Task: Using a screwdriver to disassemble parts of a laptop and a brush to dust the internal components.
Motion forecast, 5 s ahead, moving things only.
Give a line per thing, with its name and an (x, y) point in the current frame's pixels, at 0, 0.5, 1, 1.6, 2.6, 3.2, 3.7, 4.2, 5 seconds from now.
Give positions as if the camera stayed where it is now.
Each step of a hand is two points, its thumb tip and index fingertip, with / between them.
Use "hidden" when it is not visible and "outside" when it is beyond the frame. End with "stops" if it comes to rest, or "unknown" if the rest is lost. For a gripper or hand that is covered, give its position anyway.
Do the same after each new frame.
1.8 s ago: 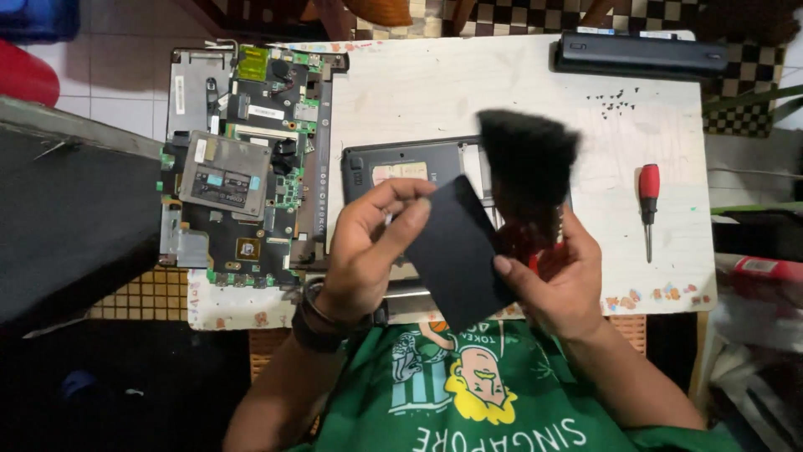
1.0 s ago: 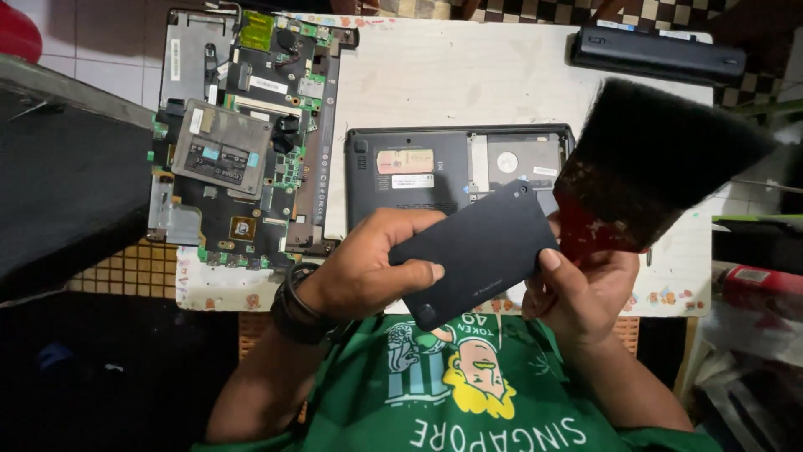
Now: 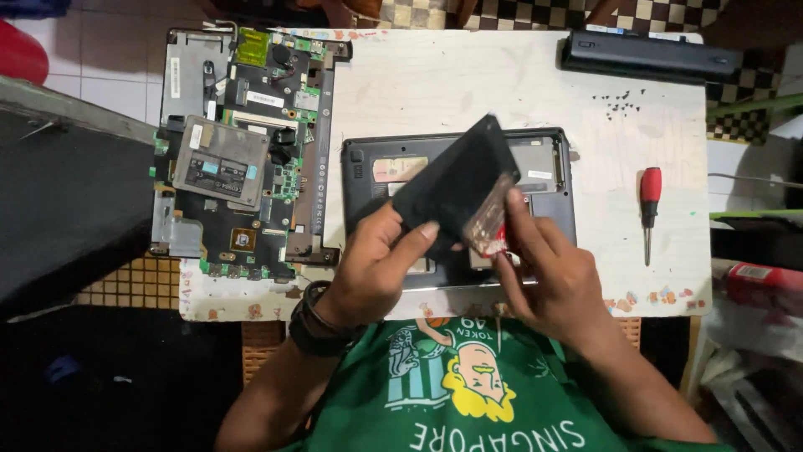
black and grey laptop cover panel: (454, 183) (463, 193) (463, 190) (443, 165) (448, 164) (515, 217) (491, 212) (461, 185) (464, 184)
red-handled paintbrush: (489, 220) (474, 240) (486, 238) (489, 235) (497, 227) (622, 165) (625, 183) (484, 227) (497, 208)
left hand: (435, 225)/(461, 209) (447, 266)/(468, 238) (445, 255)/(460, 211) (426, 208)/(445, 177) (411, 208)/(435, 191) (443, 240)/(478, 216) (427, 224)/(459, 211) (411, 222)/(435, 218) (427, 223)/(452, 216)
right hand: (500, 254)/(512, 198) (504, 271)/(490, 230) (516, 267)/(501, 225) (517, 261)/(508, 227) (531, 268)/(523, 212) (599, 206)/(566, 241) (553, 221)/(553, 235) (504, 269)/(498, 223) (521, 252)/(513, 190)

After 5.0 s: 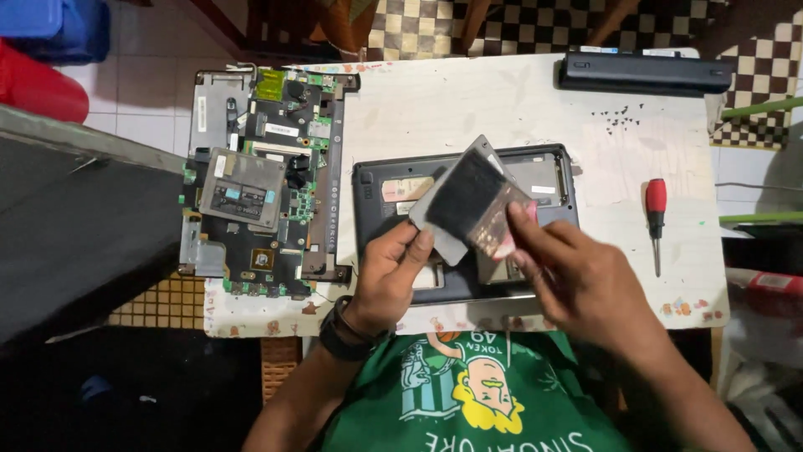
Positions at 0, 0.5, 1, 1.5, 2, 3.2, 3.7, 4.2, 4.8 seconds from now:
black and grey laptop cover panel: (462, 198) (431, 177) (441, 177) (443, 181) (457, 194) (462, 219) (448, 195) (452, 188) (442, 187)
red-handled paintbrush: (497, 221) (493, 241) (489, 242) (492, 248) (490, 232) (485, 228) (490, 262) (513, 205) (497, 226)
left hand: (428, 237)/(453, 229) (393, 210)/(415, 202) (400, 215)/(419, 194) (401, 216)/(421, 193) (420, 228)/(425, 253) (432, 236)/(441, 258) (401, 215)/(406, 246) (422, 229)/(430, 243) (406, 222)/(427, 215)
right hand: (522, 262)/(512, 203) (523, 283)/(508, 220) (529, 276)/(505, 220) (530, 283)/(509, 228) (524, 273)/(509, 210) (522, 271)/(504, 219) (533, 296)/(502, 242) (540, 254)/(533, 189) (532, 263)/(515, 205)

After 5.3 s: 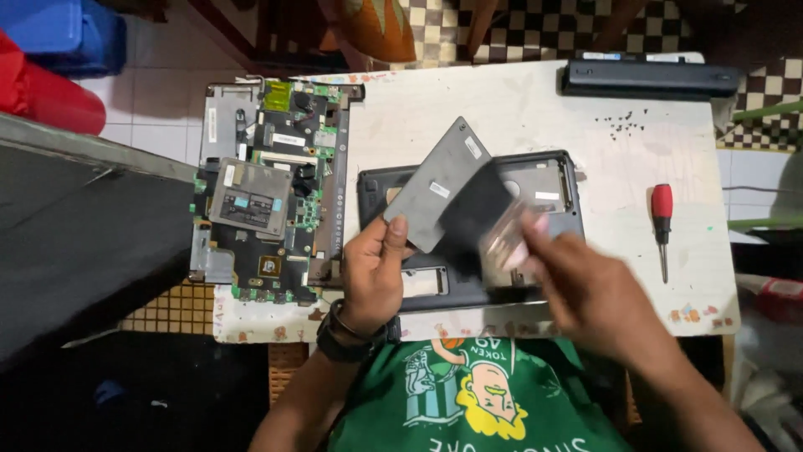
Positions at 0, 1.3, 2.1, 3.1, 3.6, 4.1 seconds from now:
black and grey laptop cover panel: (438, 187) (465, 223) (428, 186) (301, 158) (246, 264) (265, 259)
red-handled paintbrush: (502, 239) (503, 200) (509, 246) (580, 178) (535, 200) (518, 214)
left hand: (398, 223)/(418, 214) (429, 242)/(450, 236) (384, 221)/(406, 199) (265, 204)/(264, 170) (197, 259)/(201, 239) (222, 243)/(214, 226)
right hand: (540, 272)/(523, 211) (523, 242)/(523, 185) (564, 286)/(529, 222) (591, 216)/(608, 165) (550, 237)/(558, 185) (532, 248)/(534, 195)

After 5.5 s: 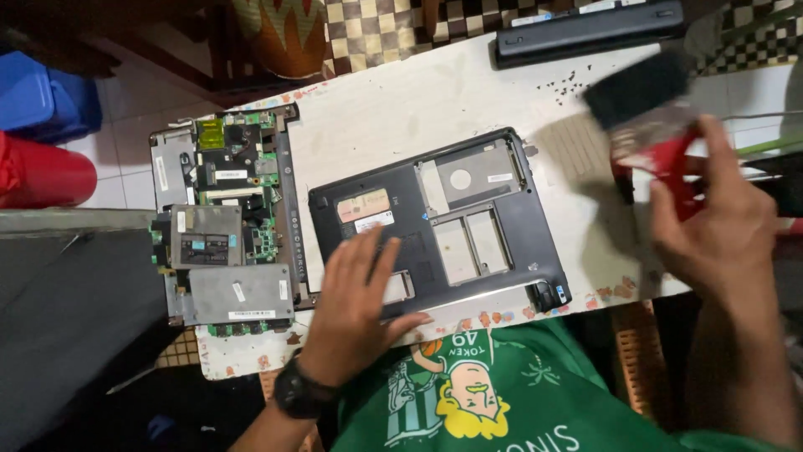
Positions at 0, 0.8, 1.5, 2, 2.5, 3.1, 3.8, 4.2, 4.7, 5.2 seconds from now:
red-handled paintbrush: (652, 132) (456, 225) (495, 236) (480, 207) (471, 193) (493, 201) (538, 167) (524, 188) (519, 153) (501, 142)
left hand: (428, 318)/(397, 242) (411, 320)/(374, 251) stops
right hand: (659, 185)/(700, 115) (541, 221)/(463, 210) (582, 241)/(510, 224) (550, 208)/(494, 199) (558, 194)/(485, 176) (568, 187)/(505, 198) (621, 158)/(589, 155) (617, 185)/(546, 173) (587, 151)/(559, 152) (606, 185)/(545, 187)

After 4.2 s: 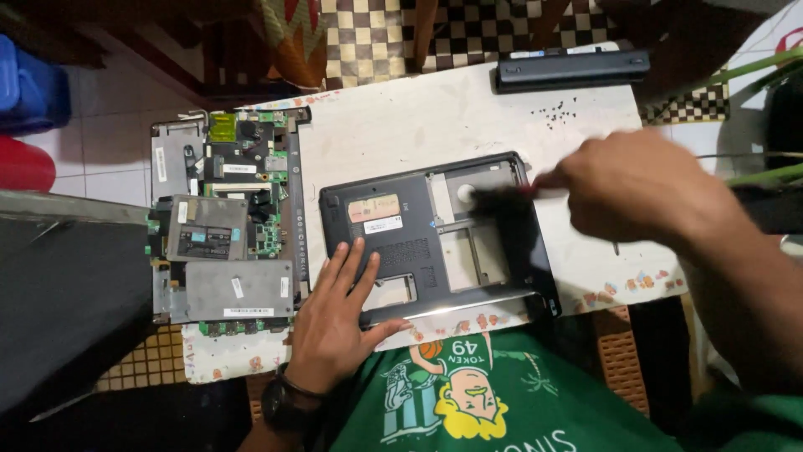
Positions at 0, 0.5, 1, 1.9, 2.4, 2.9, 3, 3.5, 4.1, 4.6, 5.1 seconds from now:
red-handled paintbrush: (517, 196) (512, 165) (503, 150) (492, 201) (500, 200) (539, 146) (546, 169) (576, 158) (485, 269) (506, 254) (542, 234)
right hand: (600, 192)/(535, 184) (573, 163)/(545, 166) (594, 189)/(542, 191) (516, 195)/(514, 195) (511, 193)/(508, 185) (540, 127)/(546, 138) (544, 154)/(552, 167) (599, 126)/(598, 154) (516, 278)/(502, 285) (519, 258)/(511, 265) (554, 243)/(555, 245)

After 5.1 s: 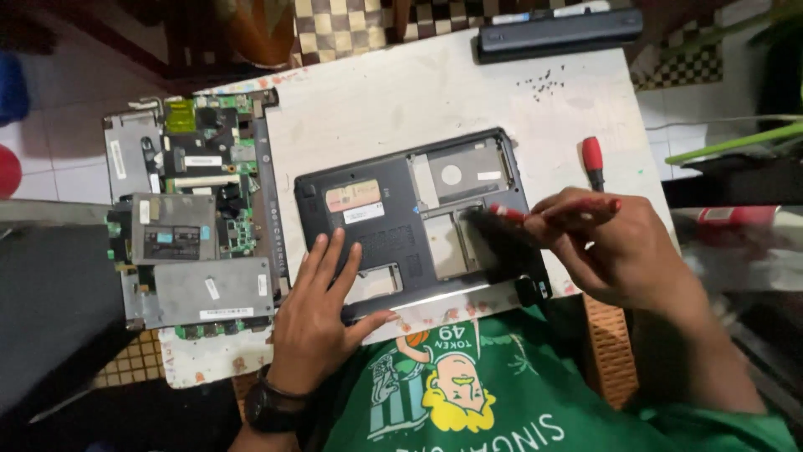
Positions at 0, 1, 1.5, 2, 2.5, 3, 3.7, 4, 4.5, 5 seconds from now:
red-handled paintbrush: (527, 222) (464, 186) (474, 177) (464, 177) (463, 168) (401, 251) (383, 281) (406, 256) (428, 250) (446, 201)
left hand: (392, 316)/(357, 245) (393, 316)/(357, 245) (394, 316)/(358, 245) (391, 317)/(358, 243) (391, 310)/(350, 230) (359, 316)/(326, 244) (366, 325)/(287, 220) (367, 326)/(291, 219) (365, 325)/(306, 228) (366, 323)/(316, 230)
right hand: (539, 232)/(540, 234) (463, 167)/(483, 207) (477, 156)/(474, 186) (469, 164)/(472, 185) (479, 150)/(468, 142) (408, 249)/(397, 243) (382, 267)/(374, 272) (403, 244)/(397, 251) (441, 242)/(431, 251) (459, 194)/(454, 189)

